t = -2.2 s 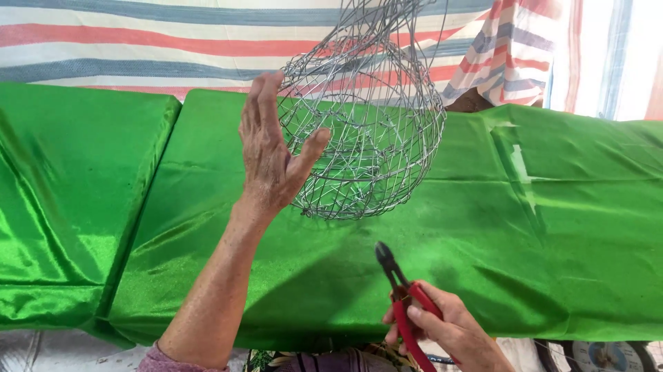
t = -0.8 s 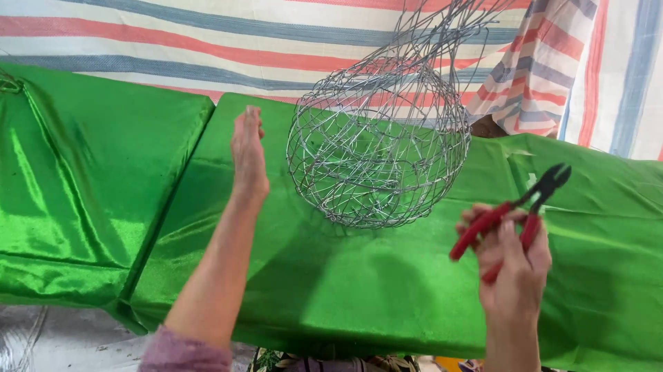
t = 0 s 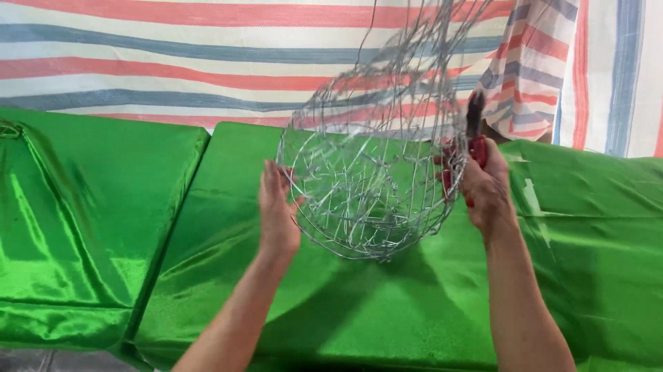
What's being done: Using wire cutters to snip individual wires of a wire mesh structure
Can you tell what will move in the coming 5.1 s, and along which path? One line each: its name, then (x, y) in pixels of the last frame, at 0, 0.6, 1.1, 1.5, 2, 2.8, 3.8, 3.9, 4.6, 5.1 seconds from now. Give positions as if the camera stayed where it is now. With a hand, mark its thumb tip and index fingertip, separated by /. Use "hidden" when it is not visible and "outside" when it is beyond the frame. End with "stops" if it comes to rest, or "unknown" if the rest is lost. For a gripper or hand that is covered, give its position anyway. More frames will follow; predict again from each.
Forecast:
red-handled wire cutters: (469, 145) (461, 282) (371, 315) (375, 301) (377, 253) (358, 240) (349, 231) (352, 231) (485, 219) (449, 215)
left hand: (266, 164)/(288, 164) (284, 196)/(293, 198) (305, 209)/(280, 173) (310, 210)/(281, 173) (332, 170)/(321, 151) (318, 173)/(320, 158) (325, 177)/(323, 158) (327, 177)/(324, 158) (269, 132)/(277, 121) (289, 124)/(301, 127)
right hand: (450, 140)/(456, 139) (462, 296)/(447, 292) (381, 337)/(366, 331) (384, 322)/(366, 314) (390, 265)/(369, 262) (369, 242)/(340, 234) (353, 233)/(339, 232) (353, 234)/(342, 232) (481, 221)/(480, 217) (445, 220)/(448, 214)

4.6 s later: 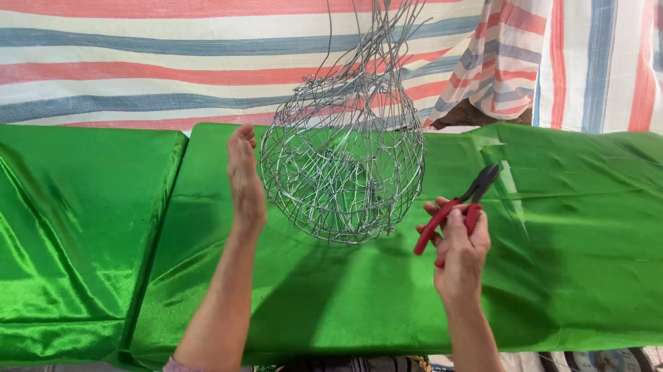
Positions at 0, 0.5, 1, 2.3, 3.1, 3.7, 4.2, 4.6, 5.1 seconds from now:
red-handled wire cutters: (459, 210) (427, 206) (431, 156) (377, 280) (354, 263) (360, 253) (367, 254) stops
left hand: (242, 140)/(251, 124) (265, 126)/(278, 126) (267, 164)/(274, 159) (291, 197)/(276, 173) (318, 208)/(306, 191) (329, 205)/(309, 197) (318, 202)/(307, 198) (316, 201)/(309, 201) (320, 206)/(307, 206)
right hand: (455, 212)/(455, 208) (423, 211)/(426, 205) (417, 148)/(419, 146) (386, 293)/(369, 292) (363, 267)/(345, 266) (372, 252)/(349, 250) (377, 253)/(352, 249) (374, 264)/(357, 262) (373, 258)/(351, 255)

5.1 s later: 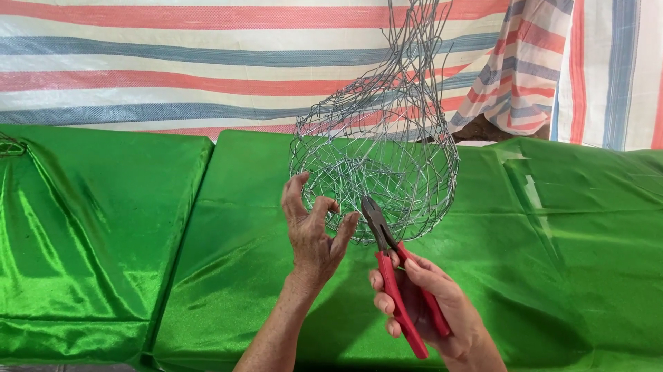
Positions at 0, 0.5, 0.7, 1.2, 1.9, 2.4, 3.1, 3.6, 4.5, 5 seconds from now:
red-handled wire cutters: (396, 265) (393, 261) (393, 261) (390, 260) (404, 282) (407, 287) (375, 297) (367, 275) (369, 269) (375, 266)
left hand: (351, 211)/(335, 212) (354, 213)/(335, 213) (354, 213)/(335, 213) (360, 212)/(336, 215) (338, 208)/(339, 193) (336, 210)/(328, 191) (308, 213)/(309, 205) (325, 226)/(321, 215) (320, 216)/(318, 204) (331, 234)/(338, 221)
right hand: (404, 265)/(381, 261) (402, 262)/(380, 259) (396, 263)/(379, 260) (389, 267)/(379, 263) (411, 292)/(402, 292) (413, 301)/(407, 303) (381, 308)/(369, 304) (372, 283)/(360, 280) (374, 269)/(362, 275) (382, 258)/(365, 269)

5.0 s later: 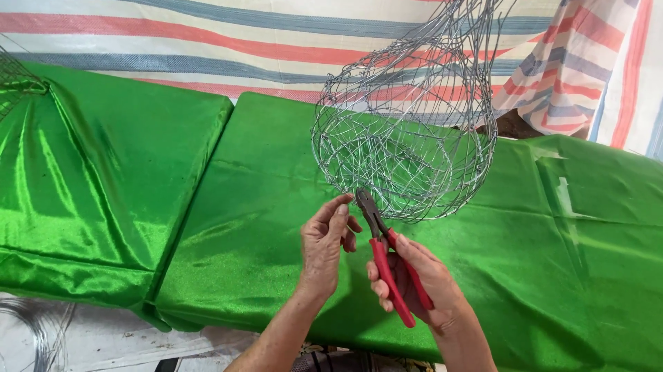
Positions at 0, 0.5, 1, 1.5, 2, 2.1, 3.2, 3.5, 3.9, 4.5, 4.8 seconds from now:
wire mesh basket: (405, 134) (405, 133) (405, 133) (403, 133) (399, 129) (401, 131) (403, 134) (404, 128) (412, 127) (420, 132) (414, 125)
red-handled wire cutters: (386, 248) (375, 244) (385, 246) (385, 247) (363, 269) (368, 288) (387, 283) (391, 282) (388, 283) (392, 278) (410, 279)
left hand: (344, 209)/(352, 197) (345, 211)/(354, 199) (340, 194)/(328, 169) (337, 194)/(330, 174) (337, 193)/(329, 175) (339, 193)/(332, 175) (359, 168)/(330, 130) (371, 139)/(350, 112) (387, 128)/(353, 92) (413, 111)/(377, 80) (432, 98)/(401, 53)
right hand: (395, 240)/(376, 250) (385, 239)/(367, 246) (392, 236)/(375, 246) (394, 235)/(368, 245) (366, 276)/(350, 273) (370, 290)/(356, 292) (395, 290)/(381, 286) (395, 289)/(385, 288) (390, 289)/(379, 287) (398, 285)/(385, 280) (415, 285)/(403, 281)

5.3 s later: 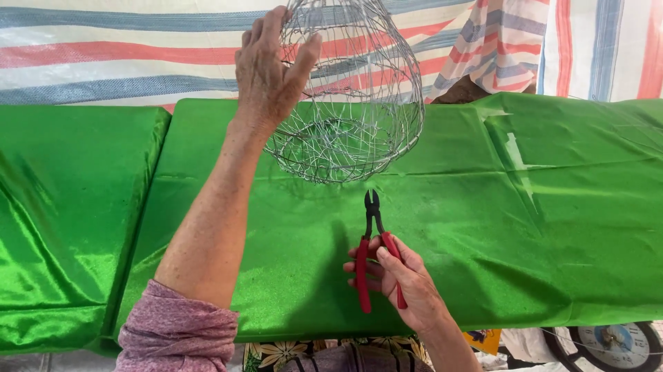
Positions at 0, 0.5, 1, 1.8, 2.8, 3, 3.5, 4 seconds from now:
wire mesh basket: (342, 93) (330, 85) (331, 87) (335, 96) (338, 109) (339, 111) (334, 138) (339, 155)
red-handled wire cutters: (374, 244) (384, 224) (385, 221) (385, 221) (428, 112) (432, 117) (434, 200) (433, 229)
left hand: (315, 39)/(289, 13) (288, 14)/outside (292, 23)/(285, 8) (304, 34)/(299, 5) (270, 120)/(249, 117) (263, 114)/(244, 104) (228, 100)/(242, 91) (233, 105)/(243, 92)
right hand: (381, 251)/(369, 248) (391, 231)/(375, 228) (394, 226)/(379, 222) (383, 229)/(377, 224) (417, 113)/(414, 104) (423, 118)/(427, 113) (429, 215)/(425, 209) (430, 242)/(425, 230)

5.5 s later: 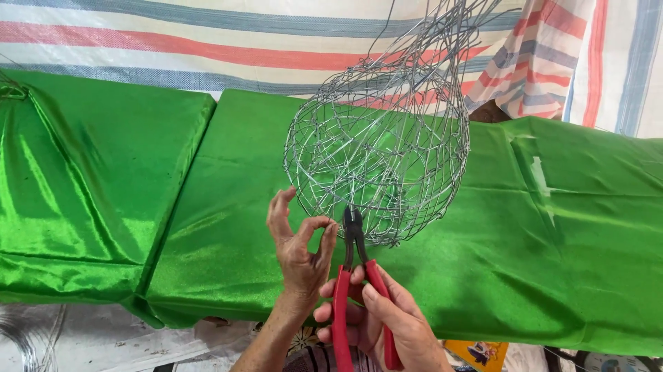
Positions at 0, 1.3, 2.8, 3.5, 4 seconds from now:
wire mesh basket: (377, 152) (382, 153) (381, 149) (390, 148) (383, 140)
red-handled wire cutters: (358, 279) (375, 283) (372, 286) (454, 284) (412, 294)
left hand: (334, 222)/(329, 222) (347, 228)/(344, 228) (342, 225)/(342, 223) (387, 208)/(356, 168) (390, 165)/(355, 111)
right hand: (365, 287)/(351, 282) (389, 295)/(370, 291) (381, 295)/(366, 292) (459, 302)/(445, 297) (423, 309)/(409, 306)

